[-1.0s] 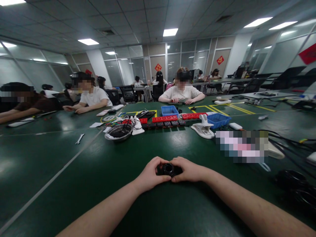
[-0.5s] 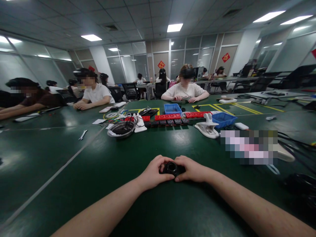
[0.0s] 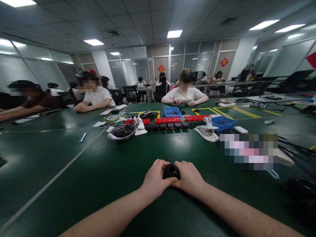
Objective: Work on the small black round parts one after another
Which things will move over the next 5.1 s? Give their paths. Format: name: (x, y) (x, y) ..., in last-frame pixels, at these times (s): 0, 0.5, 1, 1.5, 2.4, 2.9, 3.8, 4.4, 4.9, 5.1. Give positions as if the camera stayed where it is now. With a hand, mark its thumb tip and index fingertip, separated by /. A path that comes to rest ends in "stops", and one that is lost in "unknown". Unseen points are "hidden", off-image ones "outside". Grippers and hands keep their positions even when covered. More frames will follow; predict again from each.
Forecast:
right hand: (171, 181)/(175, 172) (178, 187)/(171, 174) (174, 187)/(175, 173) (176, 192)/(172, 174) (175, 186)/(175, 174) (174, 191)/(173, 173) (176, 188)/(173, 173) (174, 189)/(170, 173) (177, 187)/(170, 175) (177, 188)/(172, 175)

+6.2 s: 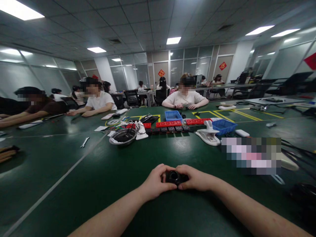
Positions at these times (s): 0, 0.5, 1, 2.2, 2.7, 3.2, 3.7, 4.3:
right hand: (180, 190)/(174, 181) (177, 194)/(177, 179) (179, 196)/(173, 178) (172, 186)/(176, 177) (181, 190)/(173, 181) (180, 189)/(173, 181) (177, 193)/(177, 180) (177, 190)/(173, 181)

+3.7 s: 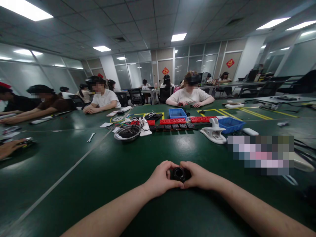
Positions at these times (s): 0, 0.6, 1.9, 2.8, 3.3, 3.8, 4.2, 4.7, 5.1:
left hand: (183, 185)/(179, 170) (179, 182)/(180, 168) (179, 182)/(179, 166) (181, 180)/(178, 166) (180, 179)/(179, 167) (181, 182)/(183, 168) stops
right hand: (181, 188)/(182, 175) (181, 185)/(177, 176) (180, 185)/(175, 175) (178, 184)/(181, 173) (179, 191)/(176, 171) (187, 185)/(180, 178) (186, 186)/(181, 176) (176, 183)/(181, 175) (185, 190)/(179, 177)

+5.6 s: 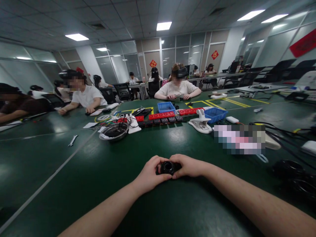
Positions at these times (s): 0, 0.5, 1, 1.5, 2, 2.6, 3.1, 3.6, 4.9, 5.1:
right hand: (174, 180)/(169, 170) (165, 175)/(169, 166) (173, 177)/(167, 170) (170, 178)/(169, 169) (165, 179)/(165, 165) (172, 177)/(168, 170) (167, 178)/(171, 167) (171, 179)/(166, 168) (167, 181)/(166, 166) (172, 179)/(167, 170)

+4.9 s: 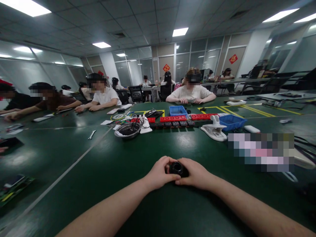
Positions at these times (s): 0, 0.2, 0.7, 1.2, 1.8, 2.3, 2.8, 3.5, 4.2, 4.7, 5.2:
right hand: (177, 183)/(176, 168) (183, 182)/(178, 172) (183, 182)/(178, 171) (174, 182)/(180, 170) (182, 182)/(178, 173) (182, 182)/(178, 173) (175, 177)/(179, 169) (182, 182)/(178, 173) (176, 176)/(180, 169) (182, 181)/(179, 173) (181, 184)/(180, 173)

